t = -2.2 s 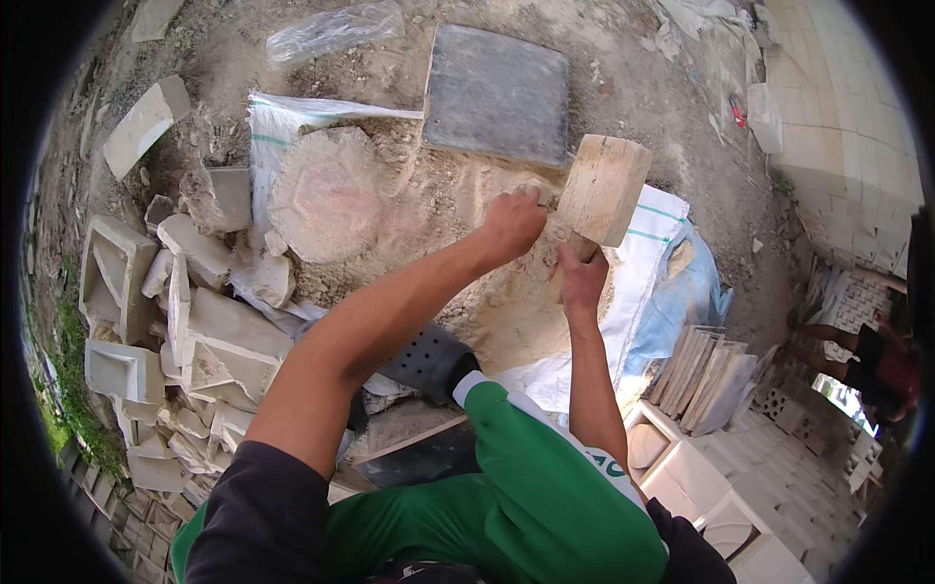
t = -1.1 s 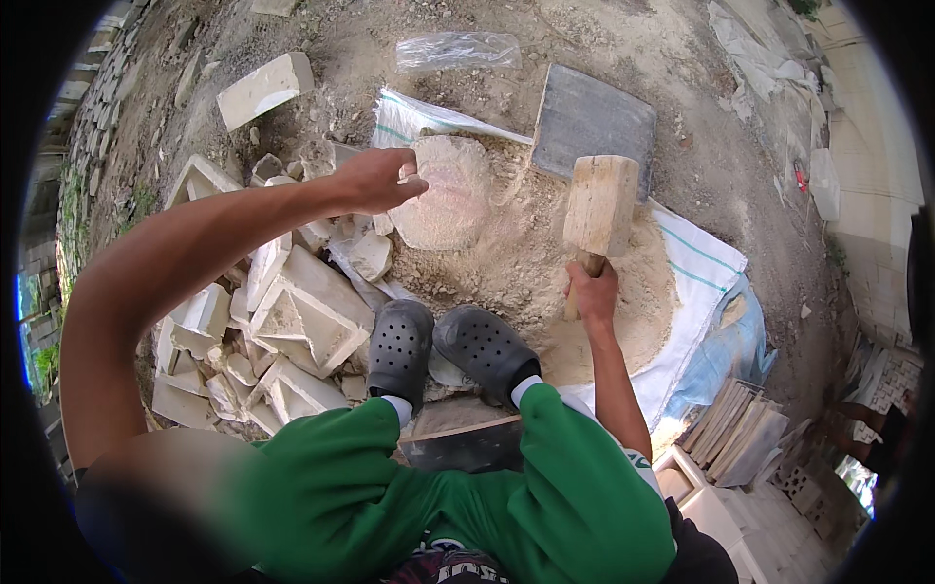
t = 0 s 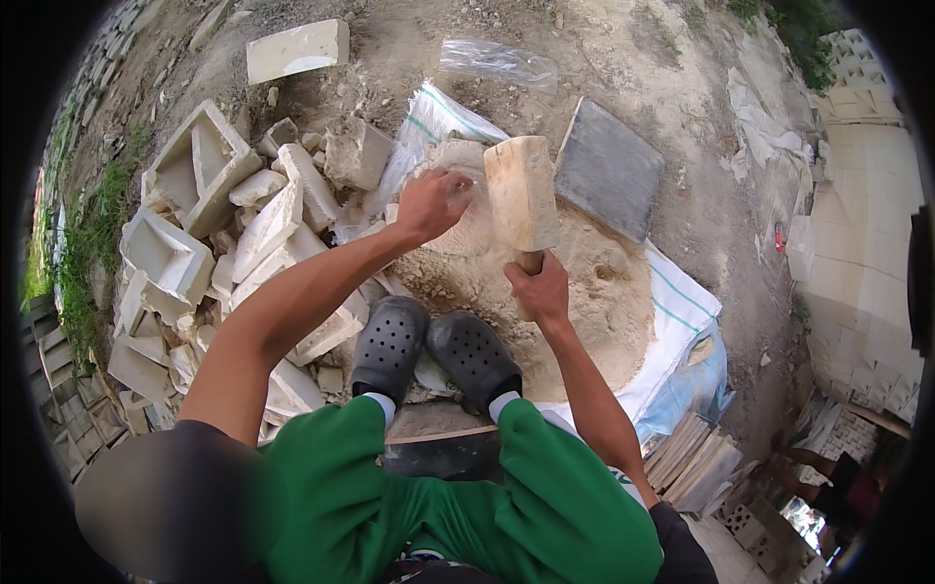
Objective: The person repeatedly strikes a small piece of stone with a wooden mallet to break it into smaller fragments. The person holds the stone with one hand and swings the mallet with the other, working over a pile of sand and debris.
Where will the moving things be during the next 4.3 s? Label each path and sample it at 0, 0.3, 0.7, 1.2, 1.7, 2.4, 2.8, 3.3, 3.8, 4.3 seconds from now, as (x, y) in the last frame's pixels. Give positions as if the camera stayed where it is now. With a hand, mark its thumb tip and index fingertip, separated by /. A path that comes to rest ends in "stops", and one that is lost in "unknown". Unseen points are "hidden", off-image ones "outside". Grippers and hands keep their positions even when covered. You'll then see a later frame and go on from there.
wooden mallet: (522, 203) (508, 206) (503, 204) (506, 209) (501, 205) (509, 195) (505, 208) (503, 225) (512, 221) (513, 216)
small pale stone piece: (462, 190) (461, 196) (461, 190) (464, 195) (464, 194) (462, 194) (464, 195) (458, 209) stops
left hand: (469, 200)/(465, 186) (460, 204)/(444, 201) (460, 200)/(450, 199) (464, 202)/(453, 200) (465, 201)/(459, 196) (462, 201)/(455, 196) (462, 201)/(455, 197) (452, 218)/(453, 199) (458, 221)/(455, 204) (458, 218)/(449, 206)
right hand: (507, 267)/(520, 260) (501, 267)/(516, 260) (495, 267)/(511, 258) (496, 268)/(510, 254) (489, 263)/(501, 256) (500, 260)/(511, 252) (493, 266)/(512, 251) (490, 277)/(508, 262) (495, 272)/(505, 268) (492, 267)/(507, 263)

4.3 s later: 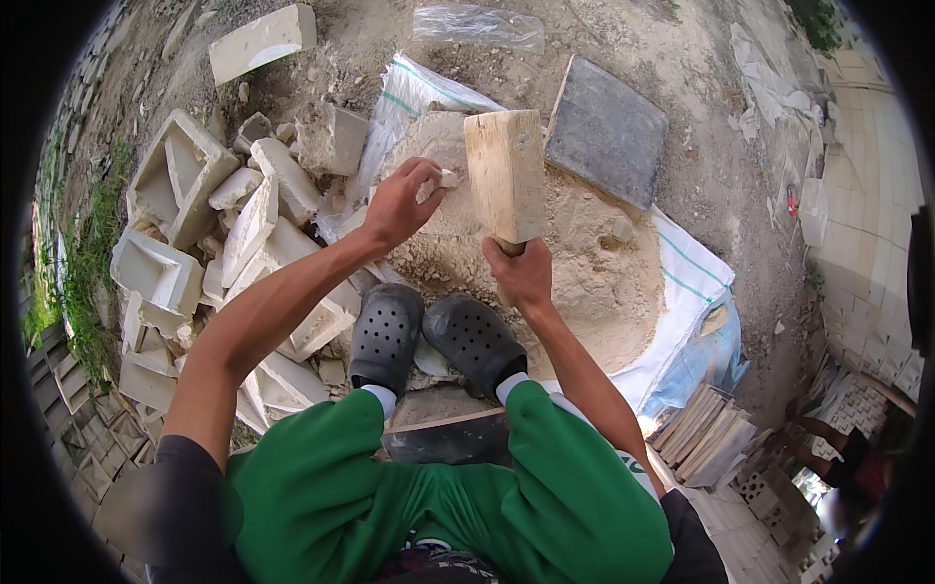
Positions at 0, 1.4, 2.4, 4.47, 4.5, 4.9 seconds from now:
wooden mallet: (505, 185) (486, 192) (483, 192) (494, 207) stops
small pale stone piece: (447, 178) (446, 180) (444, 182) (451, 205) (451, 205) (435, 171)
left hand: (445, 193)/(435, 180) (447, 192)/(439, 183) (446, 193)/(442, 182) (441, 215)/(442, 194) (440, 215)/(441, 194) (433, 185)/(427, 168)
right hand: (485, 243)/(503, 236) (482, 243)/(497, 224) (479, 240)/(491, 219) (481, 259)/(501, 240) (480, 259)/(500, 240) (478, 255)/(482, 257)

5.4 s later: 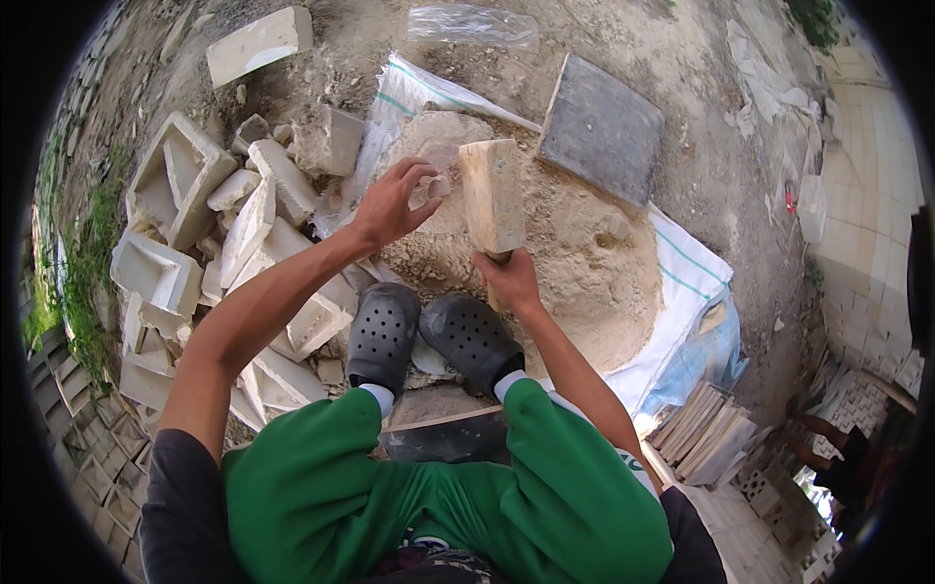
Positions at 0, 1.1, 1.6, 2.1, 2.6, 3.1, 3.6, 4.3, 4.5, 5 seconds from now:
wooden mallet: (492, 201) (526, 153) (579, 119) (495, 164) (526, 155) (511, 171) (511, 175) (516, 182) (508, 195) (482, 181)
small pale stone piece: (440, 187) (447, 177) (447, 177) (447, 177) (451, 174) (450, 174) (455, 174) (462, 178) (462, 178) hidden
left hand: (438, 200)/(434, 178) (416, 166)/(413, 155) (416, 167)/(412, 156) (427, 173)/(421, 164) (452, 185)/(451, 168) (449, 182)/(439, 176) (448, 183)/(441, 181) (436, 200)/(432, 177) (419, 193)/(413, 170) (421, 197)/(416, 173)
right hand: (474, 254)/(480, 252) (468, 221)/(480, 200) (498, 205)/(511, 185) (487, 225)/(500, 227) (495, 220)/(506, 227) (492, 237)/(501, 229) (501, 242)/(513, 235) (495, 244)/(514, 236) (497, 248)/(520, 233) (474, 243)/(493, 230)

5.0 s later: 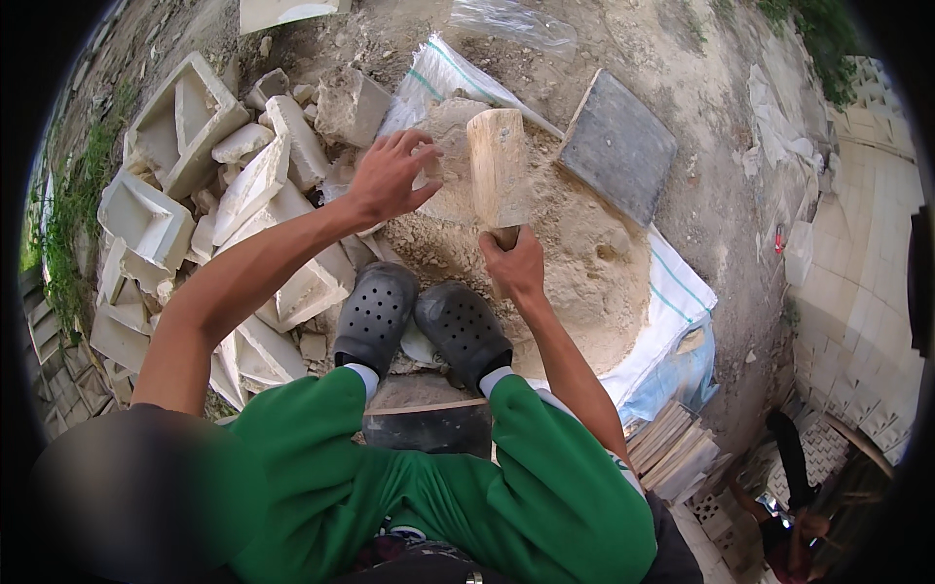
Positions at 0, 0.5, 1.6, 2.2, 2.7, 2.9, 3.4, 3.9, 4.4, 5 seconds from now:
wooden mallet: (498, 175) (519, 175) (519, 172) (531, 179) (502, 168) (497, 162) (505, 166) (509, 156) (500, 164) (512, 166)
left hand: (436, 181)/(435, 157) (457, 178)/(456, 163) (444, 180)/(444, 152) (458, 178)/(456, 172) (455, 176)/(454, 169) (455, 176)/(454, 171) (454, 176)/(452, 170) (453, 176)/(451, 170) (450, 180)/(448, 171) (442, 180)/(443, 162)
right hand: (482, 235)/(500, 225) (491, 231)/(506, 229) (485, 234)/(496, 228) (501, 230)/(502, 239) (482, 220)/(499, 209) (487, 218)/(502, 215) (491, 221)/(501, 226) (495, 216)/(505, 223) (488, 225)/(499, 224) (491, 226)/(503, 221)

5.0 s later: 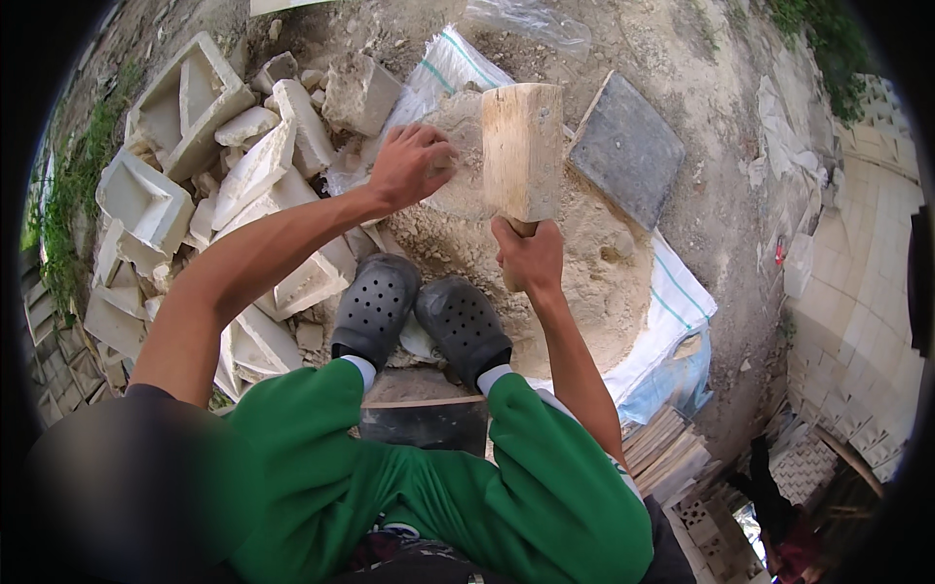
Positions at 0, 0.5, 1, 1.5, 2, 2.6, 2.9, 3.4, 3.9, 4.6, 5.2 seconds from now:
wooden mallet: (522, 162) (511, 161) (506, 163) (495, 184) (500, 176) (504, 174) (517, 175) (501, 180) (488, 171) (493, 164) (512, 167)
left hand: (450, 173)/(451, 154) (436, 179)/(439, 159) (439, 177)/(446, 166) (400, 174)/(403, 156) (431, 154)/(434, 137) (437, 152)/(440, 135) (440, 151)/(445, 135) (430, 139)/(432, 128) (405, 130)/(409, 119) (395, 175)/(393, 140) (404, 178)/(399, 149)
right hand: (497, 222)/(509, 217) (492, 221)/(500, 225) (490, 218)/(499, 223) (495, 239)/(526, 221) (498, 235)/(523, 220) (495, 225)/(521, 216) (506, 225)/(533, 213) (499, 233)/(523, 220) (489, 227)/(515, 218) (502, 220)/(525, 205) (509, 226)/(534, 214)

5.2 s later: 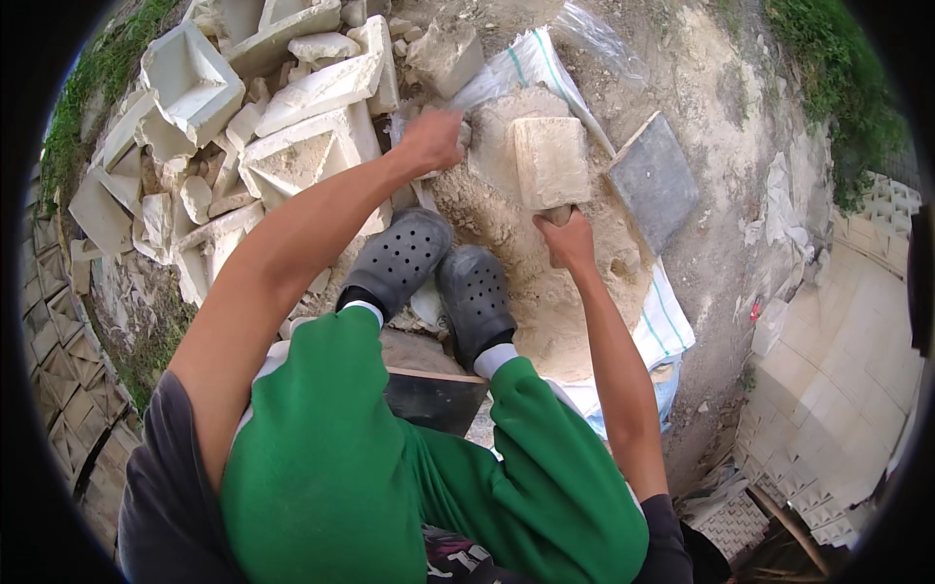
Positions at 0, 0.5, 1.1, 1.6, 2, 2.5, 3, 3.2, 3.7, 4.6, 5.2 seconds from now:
wooden mallet: (551, 168) (552, 172) (576, 154) (581, 162) (582, 164) (577, 162) (563, 154) (539, 162) (550, 175) (560, 178) (551, 166)
left hand: (453, 148)/(454, 121) (458, 148)/(465, 115) (477, 161)/(498, 132) (476, 158)/(489, 128) (473, 160)/(487, 134) (474, 159)/(487, 137) (474, 156)/(486, 128) (477, 143)/(486, 113) (483, 140)/(494, 110) (483, 141)/(493, 110) (497, 151)/(505, 123)
right hand: (536, 219)/(558, 216) (528, 220)/(548, 219) (539, 197)/(557, 198) (548, 206)/(566, 206) (550, 209)/(566, 213) (546, 205)/(560, 213) (535, 199)/(552, 202) (527, 209)/(546, 209) (539, 219)/(556, 223) (545, 217)/(533, 219) (535, 215)/(553, 207)

